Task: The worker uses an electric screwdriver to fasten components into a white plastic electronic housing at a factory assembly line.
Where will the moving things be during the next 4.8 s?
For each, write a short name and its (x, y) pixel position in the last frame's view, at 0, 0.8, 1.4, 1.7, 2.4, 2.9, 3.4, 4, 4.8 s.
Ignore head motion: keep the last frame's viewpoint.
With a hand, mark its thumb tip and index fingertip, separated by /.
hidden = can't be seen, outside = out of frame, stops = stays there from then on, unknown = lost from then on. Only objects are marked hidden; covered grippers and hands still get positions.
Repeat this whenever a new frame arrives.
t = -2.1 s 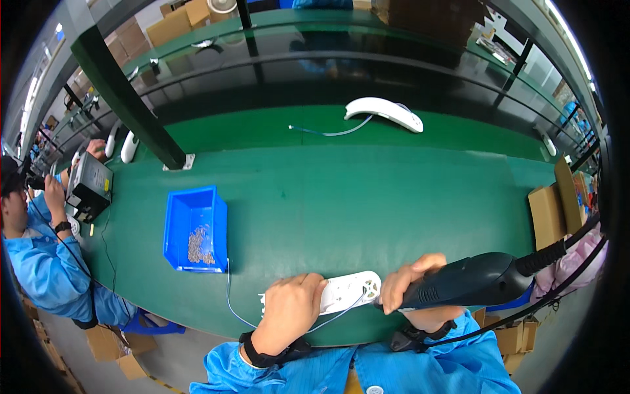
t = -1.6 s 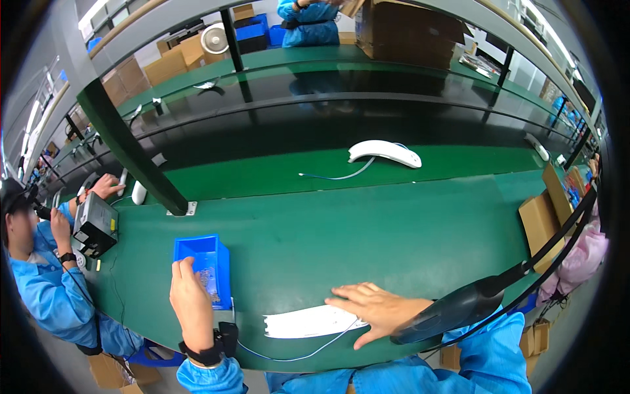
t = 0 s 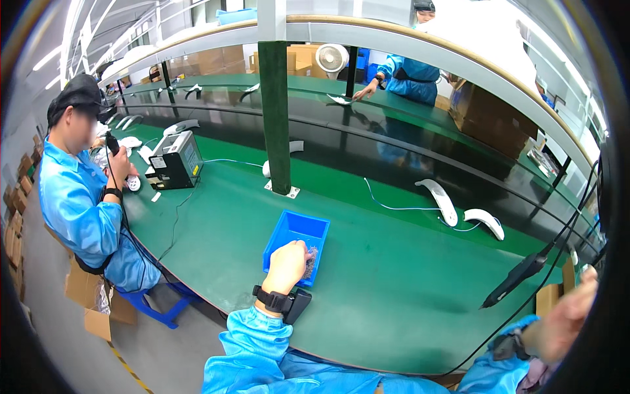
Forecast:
black electric screwdriver: (514, 281) (514, 281) (514, 281) (514, 281) (514, 281) (514, 281) (509, 249) (512, 256) (508, 275)
white curved housing with blue wire: (271, 163) (301, 153) (318, 165) (334, 163) (394, 284) (394, 314) (397, 313) (405, 319) (406, 317)
left hand: (306, 254)/(300, 255) (306, 257)/(305, 256) (308, 255)/(306, 255) (306, 254)/(305, 254) (301, 242)/(300, 240) (353, 304)/(356, 302) (387, 285)/(388, 284) (415, 320)/(418, 317) (413, 323)/(421, 316)
right hand: (550, 336)/(561, 316) (305, 172)/(303, 162) (330, 176)/(332, 165) (354, 183)/(353, 170) (437, 314)/(441, 308) (425, 335)/(424, 323) (484, 274)/(491, 250) (512, 280)/(489, 260) (510, 316)/(492, 281)

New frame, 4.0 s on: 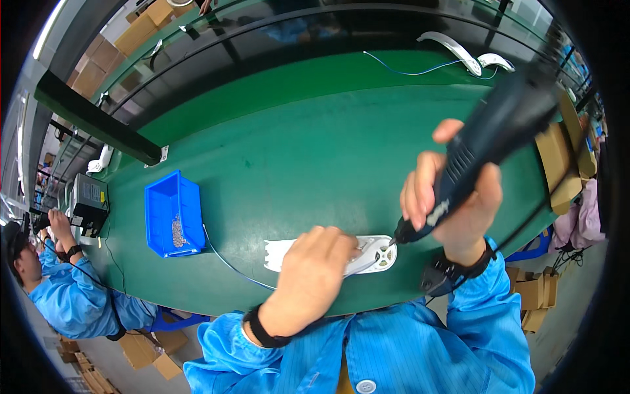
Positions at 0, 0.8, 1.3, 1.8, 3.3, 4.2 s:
black electric screwdriver: (477, 153) (484, 214) (465, 189) (455, 183) (444, 247) (428, 324)
white curved housing with blue wire: (333, 253) (334, 249) (333, 253) (333, 249) (305, 260) (305, 260)
left hand: (348, 251)/(347, 249) (347, 256)/(352, 245) (337, 255)/(339, 244) (343, 254)/(340, 248) (187, 232)/(184, 223) (211, 232)/(209, 231)
right hand: (503, 174)/(436, 126) (509, 270)/(451, 178) (490, 232)/(426, 163) (458, 230)/(409, 175) (446, 310)/(388, 220) (391, 375)/(378, 298)

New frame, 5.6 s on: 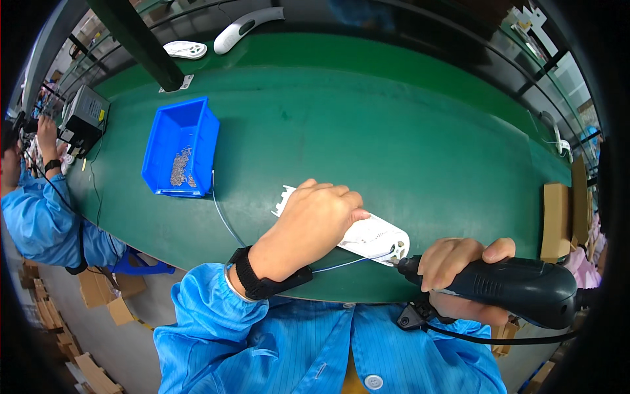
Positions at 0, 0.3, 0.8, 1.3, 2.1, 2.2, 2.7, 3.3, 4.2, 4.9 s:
black electric screwdriver: (492, 284) (481, 276) (474, 273) (491, 267) (529, 108) (529, 108) (529, 108) (529, 108) (562, 189) hidden
white curved housing with blue wire: (345, 227) (347, 225) (346, 225) (347, 220) (351, 55) (367, 39) (452, 42) (483, 59) stops
white curved housing with blue wire: (242, 27) (242, 27) (242, 27) (242, 27) (242, 27) (242, 27) (242, 27) outside (351, 229) (354, 221)
left hand: (358, 216)/(355, 201) (360, 213)/(349, 213) (361, 212)/(350, 213) (359, 201)/(347, 202) (198, 167)/(199, 157) (200, 167)/(201, 160) (200, 151)/(197, 150) (188, 143)/(187, 144) (330, 228)/(333, 222) (369, 236)/(372, 234)
right hand: (493, 334)/(493, 249) (485, 336)/(484, 250) (478, 338)/(483, 252) (495, 313)/(480, 239) (391, 110)/(388, 65) (402, 94)/(406, 55) (413, 37)/(419, 26) (358, 58)/(361, 40) (501, 251)/(473, 183) (516, 283)/(472, 200)

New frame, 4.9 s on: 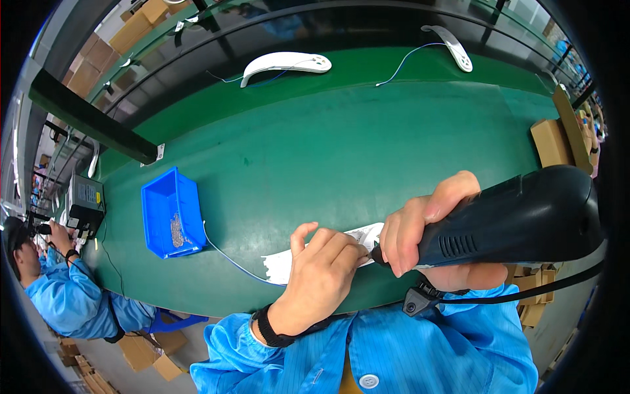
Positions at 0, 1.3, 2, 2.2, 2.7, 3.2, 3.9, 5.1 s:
black electric screwdriver: (492, 225) (397, 158) (363, 166) (352, 184) (271, 250) (281, 261) (226, 268) (402, 295)
white curved housing with blue wire: (330, 252) (329, 246) (323, 249) (321, 249) (314, 253) (301, 253) stops
left hand: (356, 257)/(357, 256) (340, 245)/(339, 243) (343, 244)/(331, 223) (349, 247)/(336, 222) (351, 255)/(354, 232) (248, 218)/(236, 188) (181, 222)/(181, 221) (343, 279)/(354, 266)
right hand: (500, 294)/(429, 215) (484, 206)/(411, 151) (458, 206)/(396, 161) (491, 221)/(413, 155) (486, 285)/(415, 202) (479, 297)/(418, 216) (438, 312)/(387, 233) (552, 306)/(532, 196)

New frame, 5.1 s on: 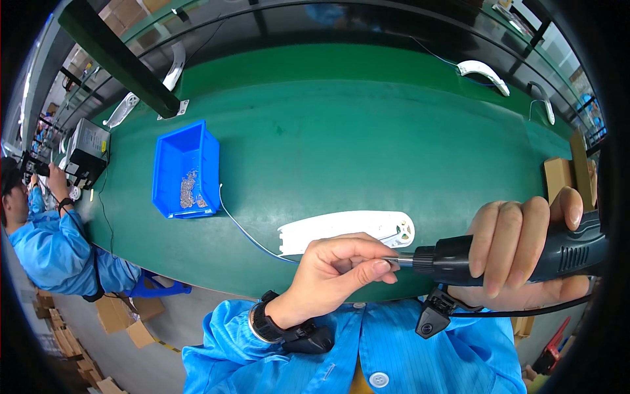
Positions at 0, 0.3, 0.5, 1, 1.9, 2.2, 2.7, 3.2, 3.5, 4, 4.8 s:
black electric screwdriver: (512, 254) (505, 265) (510, 265) (502, 259) (486, 236) (484, 232) (483, 239) (492, 250) (496, 258) (490, 237) (477, 213)
left hand: (381, 267)/(393, 255) (370, 266)/(381, 254) (370, 264)/(372, 257) (366, 262)/(370, 254) (336, 228)/(328, 222) (338, 227)/(328, 222) (339, 229)/(331, 224) (366, 260)/(370, 251) (373, 265)/(379, 243) (344, 217)/(340, 209) (342, 208)/(337, 208)
right hand: (577, 287)/(571, 198) (565, 317)/(568, 221) (571, 315)/(578, 222) (549, 307)/(523, 209) (507, 279)/(460, 191) (500, 272)/(450, 188) (485, 280)/(439, 202) (528, 280)/(486, 204) (523, 285)/(491, 216) (512, 261)/(476, 196) (489, 245)/(448, 181)

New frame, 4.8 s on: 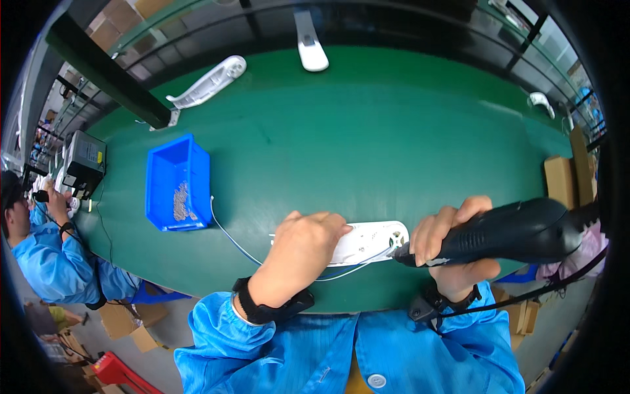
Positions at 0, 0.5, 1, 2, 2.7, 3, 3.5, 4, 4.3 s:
black electric screwdriver: (487, 236) (481, 224) (481, 224) (481, 224) (481, 224) (492, 175) (473, 154) (440, 194) (399, 228)
white curved housing with blue wire: (345, 243) (318, 222) (406, 39) (464, 62) stops
white curved housing with blue wire: (309, 42) (309, 42) (309, 42) (305, 127) (319, 295) (312, 278) (312, 278) (283, 265) (279, 246)
left hand: (342, 229)/(337, 228) (188, 173)/(178, 158) (186, 195)/(189, 196) (183, 176)/(182, 180) (179, 175)/(179, 175) (177, 180)/(175, 179) (164, 177)/(162, 179) (284, 259)/(282, 254) (293, 255)/(285, 250)
right hand: (500, 289)/(461, 211) (364, 236)/(345, 185) (400, 65)/(420, 45) (364, 169)/(345, 147) (376, 258)/(351, 246) (490, 178)/(421, 146) (430, 184)/(439, 136) (447, 234)/(379, 142) (383, 295)/(310, 187)

